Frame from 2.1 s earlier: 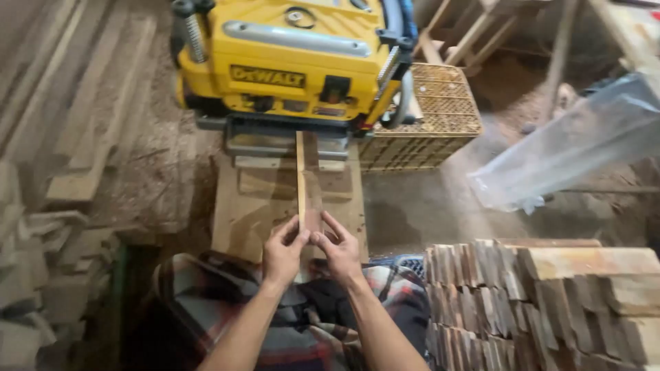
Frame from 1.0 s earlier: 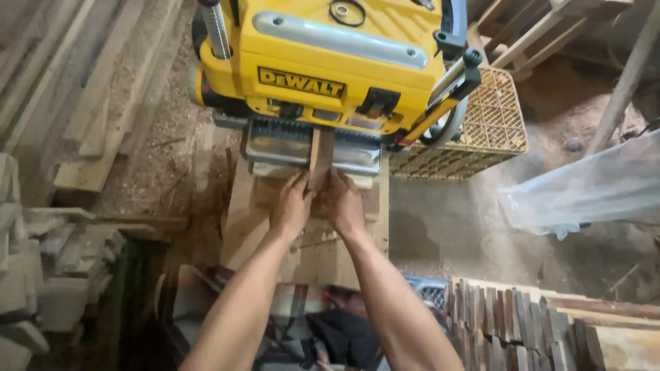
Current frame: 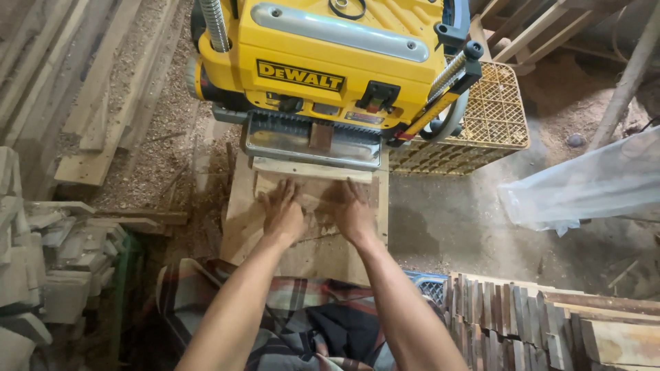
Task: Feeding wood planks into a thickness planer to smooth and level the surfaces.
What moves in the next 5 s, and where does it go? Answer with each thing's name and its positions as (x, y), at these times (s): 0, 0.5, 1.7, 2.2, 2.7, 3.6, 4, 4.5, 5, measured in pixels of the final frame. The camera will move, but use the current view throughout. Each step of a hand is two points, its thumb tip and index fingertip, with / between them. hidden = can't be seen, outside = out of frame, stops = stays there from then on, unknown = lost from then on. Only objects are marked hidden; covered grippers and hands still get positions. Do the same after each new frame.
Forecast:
left hand: (312, 214)/(299, 184) (309, 225)/(300, 197) (311, 226)/(296, 195) (307, 232)/(298, 199) (305, 231)/(298, 198) (300, 232)/(299, 197) (306, 229)/(298, 198) stops
right hand: (330, 208)/(342, 184) (327, 228)/(339, 201) (526, 288)/(538, 246) outside outside outside outside (439, 228)/(415, 212) (329, 226)/(333, 214)

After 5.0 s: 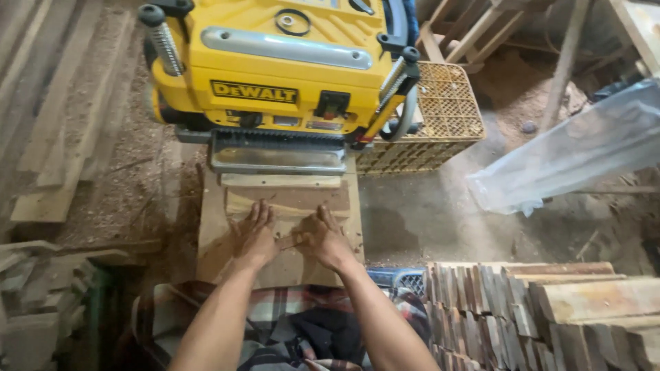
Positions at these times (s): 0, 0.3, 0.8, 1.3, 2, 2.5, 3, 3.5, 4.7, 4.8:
narrow light tan wood plank: hidden outside outside outside outside (371, 192) (289, 201) (289, 168) (286, 143) (286, 143)
left hand: (283, 237)/(271, 210) (327, 246)/(312, 223) outside outside outside (357, 247)/(355, 243) (289, 268)/(278, 237) (282, 208)/(280, 189) (282, 199)/(270, 168) (283, 200)/(270, 168)
right hand: (304, 231)/(308, 219) (377, 259)/(384, 242) outside outside outside (361, 284)/(369, 258) (293, 265)/(291, 241) (289, 205)/(289, 186) (300, 197)/(309, 165) (300, 199)/(309, 165)

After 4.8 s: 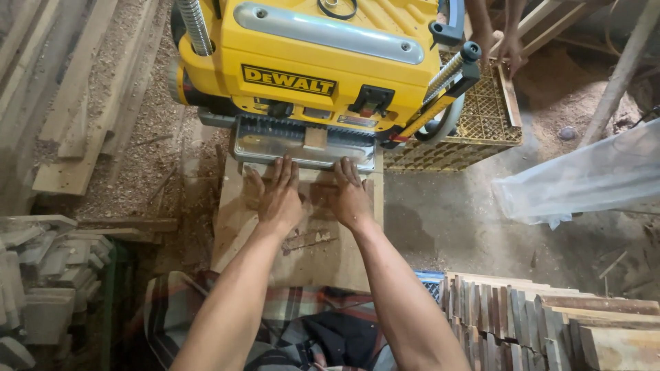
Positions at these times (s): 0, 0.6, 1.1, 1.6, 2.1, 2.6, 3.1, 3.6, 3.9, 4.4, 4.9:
wide pale wood plank: outside outside outside outside outside outside outside outside outside (538, 306) (315, 230)
left hand: (307, 200)/(296, 164) (309, 201)/(296, 164) (311, 204)/(296, 164) (309, 204)/(295, 164) (316, 208)/(304, 171) (542, 356)/(547, 321) outside outside outside outside/(477, 299) (310, 278)/(292, 237)
right hand: (324, 199)/(336, 163) (327, 197)/(336, 165) (328, 200)/(336, 165) (329, 199)/(336, 165) (359, 237)/(368, 211) outside outside outside outside outside (326, 286)/(344, 255)

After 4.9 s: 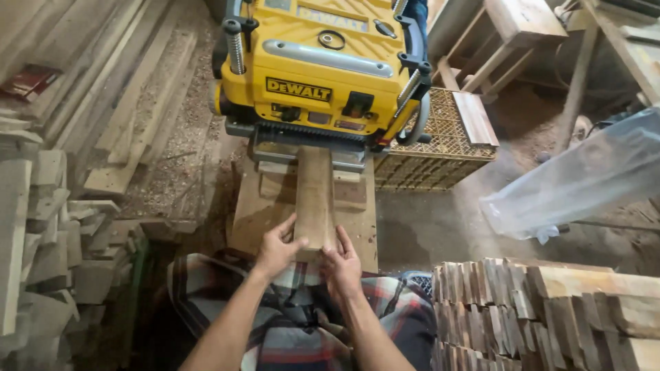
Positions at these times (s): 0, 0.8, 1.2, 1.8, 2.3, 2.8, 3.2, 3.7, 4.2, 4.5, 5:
wide pale wood plank: (315, 201) (315, 153) (316, 144) (315, 129) stops
left hand: (311, 244)/(296, 213) (310, 194)/(303, 170) (307, 175)/(297, 154) (307, 181)/(293, 155) (307, 182)/(293, 154) (303, 178)/(292, 154) (302, 183)/(291, 156) (302, 182)/(291, 155) (301, 183)/(291, 155) (303, 180)/(290, 154) (316, 184)/(298, 161)
right hand: (324, 248)/(339, 228) (323, 190)/(331, 181) (321, 177)/(336, 162) (332, 186)/(342, 161) (333, 188)/(341, 161) (335, 191)/(339, 166) (334, 186)/(340, 161) (331, 186)/(338, 161) (330, 189)/(338, 159) (319, 192)/(331, 156) (382, 204)/(396, 183)

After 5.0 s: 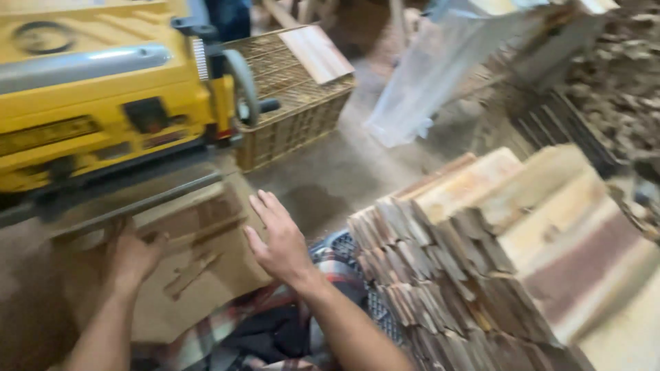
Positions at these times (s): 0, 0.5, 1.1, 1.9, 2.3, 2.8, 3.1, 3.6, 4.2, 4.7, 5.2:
narrow brown plank with rough edge: (534, 187) (534, 187) (588, 198) (181, 243) (124, 252) (94, 219) (55, 203) (55, 203) (55, 203) hidden hidden
left hand: (169, 233)/(132, 215) (474, 225)/(465, 197) (543, 234)/(536, 214) (221, 295)/(203, 281) (189, 298)/(170, 280) (161, 237)/(145, 223) (149, 240)/(131, 224) (140, 237)/(122, 210) (145, 244)/(121, 210) (141, 243)/(117, 211) (144, 235)/(114, 211)
right hand: (249, 229)/(252, 197) (474, 257)/(513, 225) (488, 254)/(529, 226) (232, 299)/(230, 254) (195, 293)/(191, 260) (164, 233)/(172, 209) (179, 229)/(183, 204) (199, 226)/(189, 188) (203, 223)/(186, 188) stops

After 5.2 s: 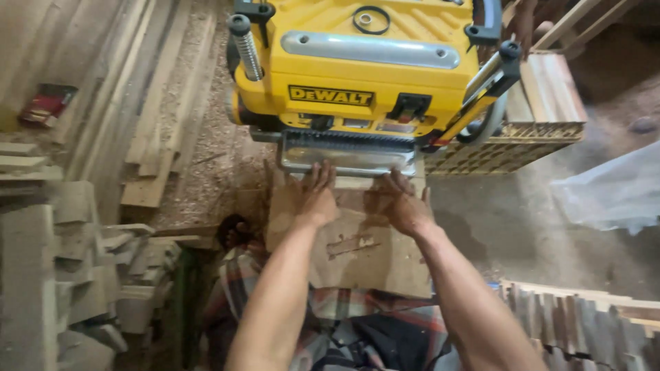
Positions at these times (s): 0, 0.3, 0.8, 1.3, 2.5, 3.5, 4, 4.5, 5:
pinkish-brown plank with yellow edge: hidden hidden hidden hidden hidden outside outside outside (413, 240)
left hand: (341, 199)/(329, 168) (335, 204)/(331, 168) (338, 202)/(329, 169) (338, 206)/(329, 170) (341, 203)/(330, 174) outside outside outside/(654, 362) (401, 308)/(385, 278)
right hand: (387, 213)/(386, 176) (388, 213)/(386, 178) (388, 212)/(384, 178) (389, 215)/(386, 180) (409, 229)/(417, 196) outside outside outside (418, 297)/(426, 265)

